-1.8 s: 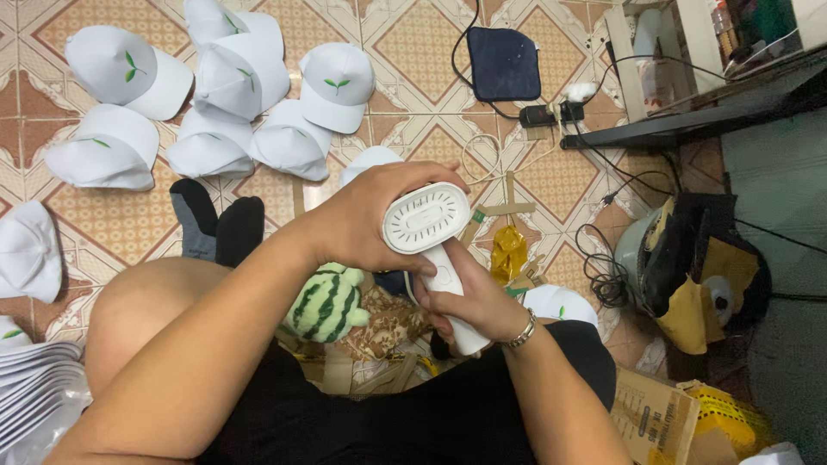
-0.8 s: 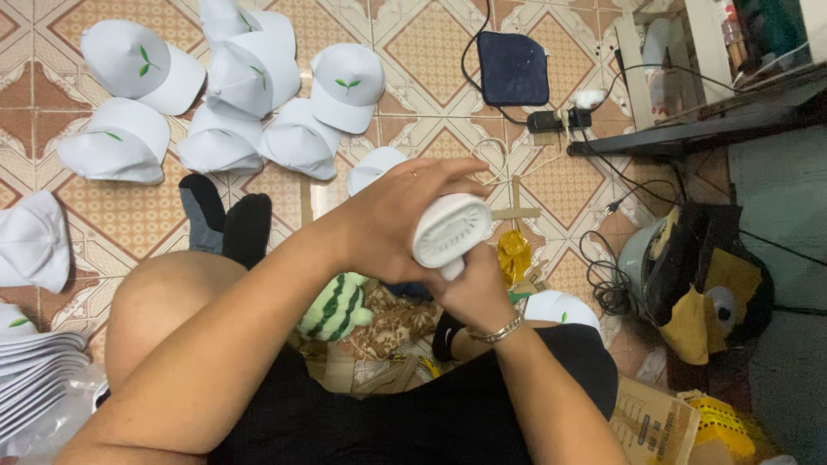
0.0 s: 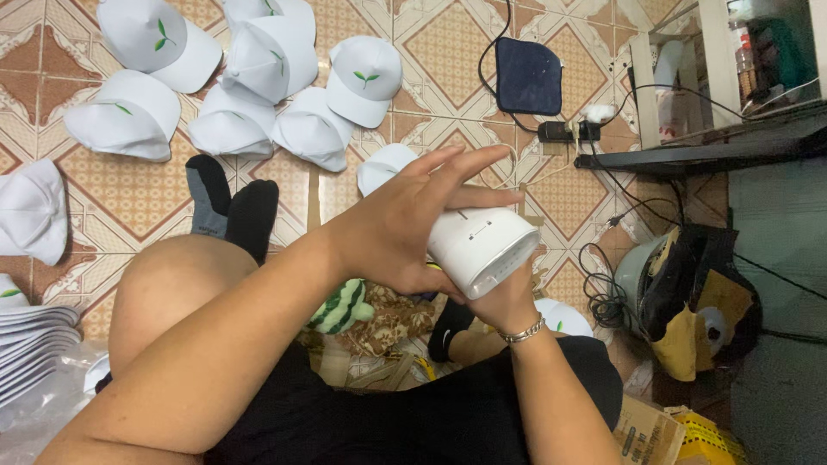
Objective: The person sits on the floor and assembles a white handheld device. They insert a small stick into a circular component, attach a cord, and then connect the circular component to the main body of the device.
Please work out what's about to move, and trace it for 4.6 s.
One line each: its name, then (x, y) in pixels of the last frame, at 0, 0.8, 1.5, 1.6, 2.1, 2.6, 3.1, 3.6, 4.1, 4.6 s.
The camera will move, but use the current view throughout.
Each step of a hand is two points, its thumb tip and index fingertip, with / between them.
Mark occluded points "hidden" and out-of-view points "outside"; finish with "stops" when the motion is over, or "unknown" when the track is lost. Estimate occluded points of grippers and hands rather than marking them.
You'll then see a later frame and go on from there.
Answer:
white handheld garment steamer with cord: (473, 243) (469, 245) (467, 250) (467, 250) (464, 246) (471, 230) (459, 226) (454, 223) stops
left hand: (468, 304)/(507, 171) (460, 296)/(510, 192) (452, 302)/(512, 177) (451, 304)/(510, 169) (450, 305)/(513, 202) (457, 269)/(493, 182) (468, 244)/(478, 192) (466, 241)/(468, 184) stops
right hand: (440, 270)/(445, 235) (432, 276)/(451, 234) (436, 273)/(451, 232) (435, 272)/(449, 234) (436, 271)/(441, 237) (439, 264)/(451, 235) (433, 274)/(441, 251) (439, 273)/(440, 242) (445, 260)/(435, 245) (454, 262)/(441, 237)

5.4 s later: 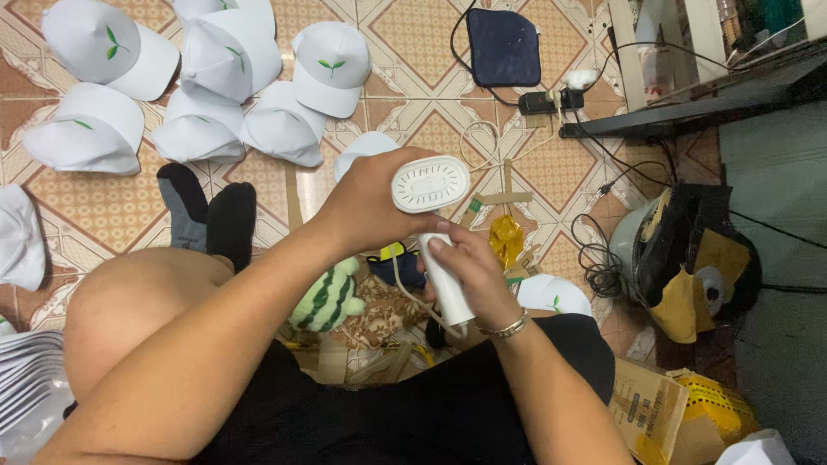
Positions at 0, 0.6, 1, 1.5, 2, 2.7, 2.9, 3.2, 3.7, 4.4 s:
white handheld garment steamer with cord: (430, 208) (551, 177) (528, 184) (516, 185) (552, 176) (551, 181) (553, 177) (601, 170) (599, 167) (443, 192)
left hand: (444, 230)/(438, 160) (346, 80)/(398, 70) (350, 88)/(412, 63) (362, 114)/(383, 66) (378, 159)/(358, 45) (445, 234)/(476, 136) (449, 221)/(481, 141) (317, 76)/(302, 36) (362, 102)/(362, 114) (450, 234)/(444, 141)
right hand: (437, 246)/(421, 234) (557, 265)/(513, 212) (534, 269)/(490, 220) (519, 271)/(478, 219) (566, 262)/(525, 224) (565, 272)/(525, 229) (566, 263)/(523, 225) (596, 255)/(561, 210) (609, 220)/(556, 190) (430, 255)/(451, 198)

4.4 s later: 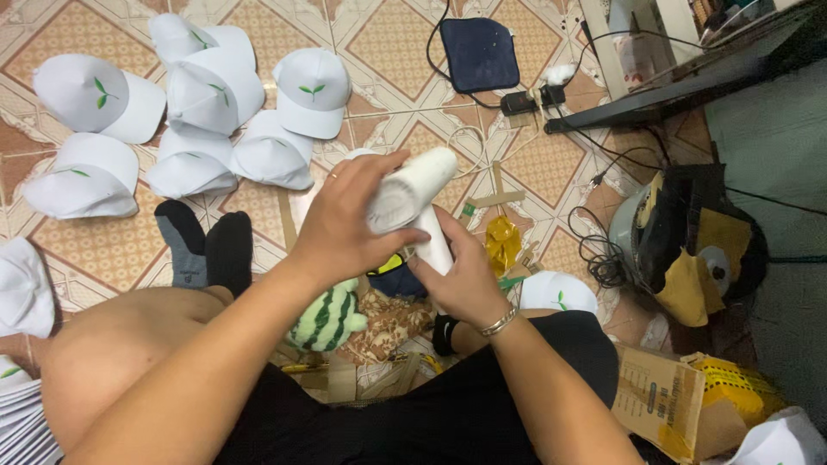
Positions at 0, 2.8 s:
white handheld garment steamer with cord: (413, 200) (445, 152)
left hand: (422, 239)/(401, 153) (326, 122)/(340, 113)

